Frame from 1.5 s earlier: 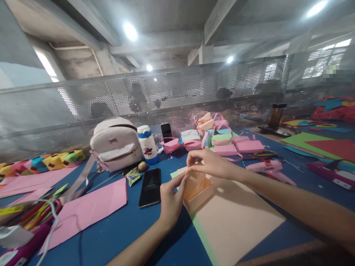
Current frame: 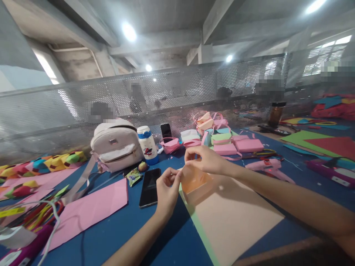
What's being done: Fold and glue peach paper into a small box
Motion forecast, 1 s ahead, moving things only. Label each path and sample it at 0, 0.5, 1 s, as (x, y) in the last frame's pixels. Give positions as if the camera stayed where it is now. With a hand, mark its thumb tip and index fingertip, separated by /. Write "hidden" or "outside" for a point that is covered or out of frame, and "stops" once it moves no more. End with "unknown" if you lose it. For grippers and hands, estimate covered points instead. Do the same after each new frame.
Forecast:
left hand: (184, 170)/(181, 178) (186, 171)/(183, 176) (187, 169)/(184, 171)
right hand: (187, 162)/(187, 165) (188, 157)/(188, 158) (197, 164)/(198, 165)

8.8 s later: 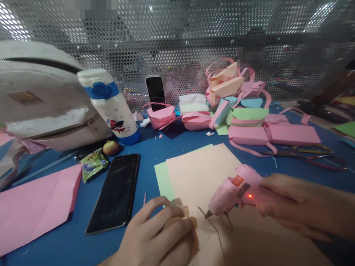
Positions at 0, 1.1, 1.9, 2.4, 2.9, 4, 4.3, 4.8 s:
peach paper box: (203, 244) (202, 241) (198, 249) outside outside hidden hidden hidden
pink hot glue gun: (242, 189) (234, 181) (275, 168) (318, 167) hidden hidden hidden hidden
left hand: (193, 228)/(190, 245) (193, 223)/(193, 243) (185, 215)/(194, 229) (175, 205)/(182, 215) (170, 209)/(177, 218) unknown
right hand: (249, 208)/(258, 212) (241, 198)/(258, 211) (286, 183)/(290, 207) (313, 180)/(307, 179) unknown

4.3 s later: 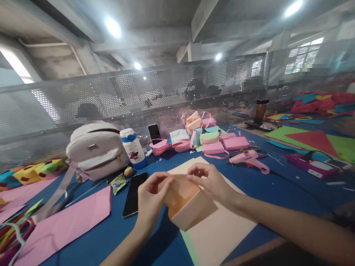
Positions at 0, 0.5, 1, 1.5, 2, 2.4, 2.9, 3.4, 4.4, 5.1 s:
peach paper box: (185, 199) (185, 201) (185, 200) (185, 202) (185, 203) (186, 202) (186, 202) (184, 203) (178, 205) (177, 197)
left hand: (173, 178)/(171, 178) (172, 179)/(170, 184) (174, 184)/(175, 188) (175, 187)/(177, 191) (176, 189)/(178, 193) (177, 189)/(179, 193) (176, 190)/(179, 193) (176, 190)/(179, 193) (173, 190)/(174, 195) (174, 189)/(176, 193)
right hand: (185, 176)/(189, 179) (186, 176)/(188, 180) (187, 179)/(188, 183) (187, 183)/(188, 186) (188, 184)/(189, 188) (187, 186)/(188, 188) (186, 188)/(186, 188) (184, 188)/(184, 190) (171, 193)/(173, 192) (170, 191)/(171, 192)

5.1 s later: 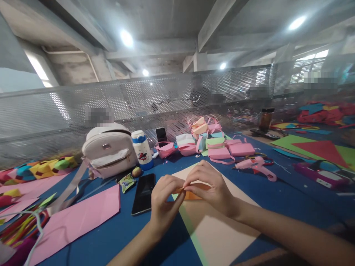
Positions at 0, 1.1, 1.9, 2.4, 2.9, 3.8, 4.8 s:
peach paper box: (190, 194) (189, 192) (181, 183) (155, 207) (165, 207) (169, 207) (170, 207)
left hand: (186, 186)/(188, 191) (182, 183)/(187, 185) (167, 168)/(164, 171) (168, 170)/(163, 177) (171, 176)/(168, 179) stops
right hand: (185, 187)/(185, 189) (193, 178)/(194, 182) (198, 161)/(199, 163) (193, 187)/(192, 189) (191, 190)/(191, 194) (190, 175)/(192, 180) (191, 179)/(194, 179)

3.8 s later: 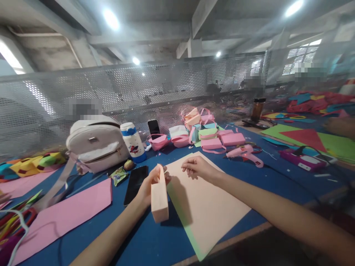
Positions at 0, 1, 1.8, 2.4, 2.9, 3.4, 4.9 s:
right hand: (180, 165)/(183, 170) (181, 169)/(184, 169) (182, 161)/(188, 166) (179, 174)/(182, 173) (178, 165)/(181, 170) (178, 173)/(186, 175) (178, 180)/(184, 179)

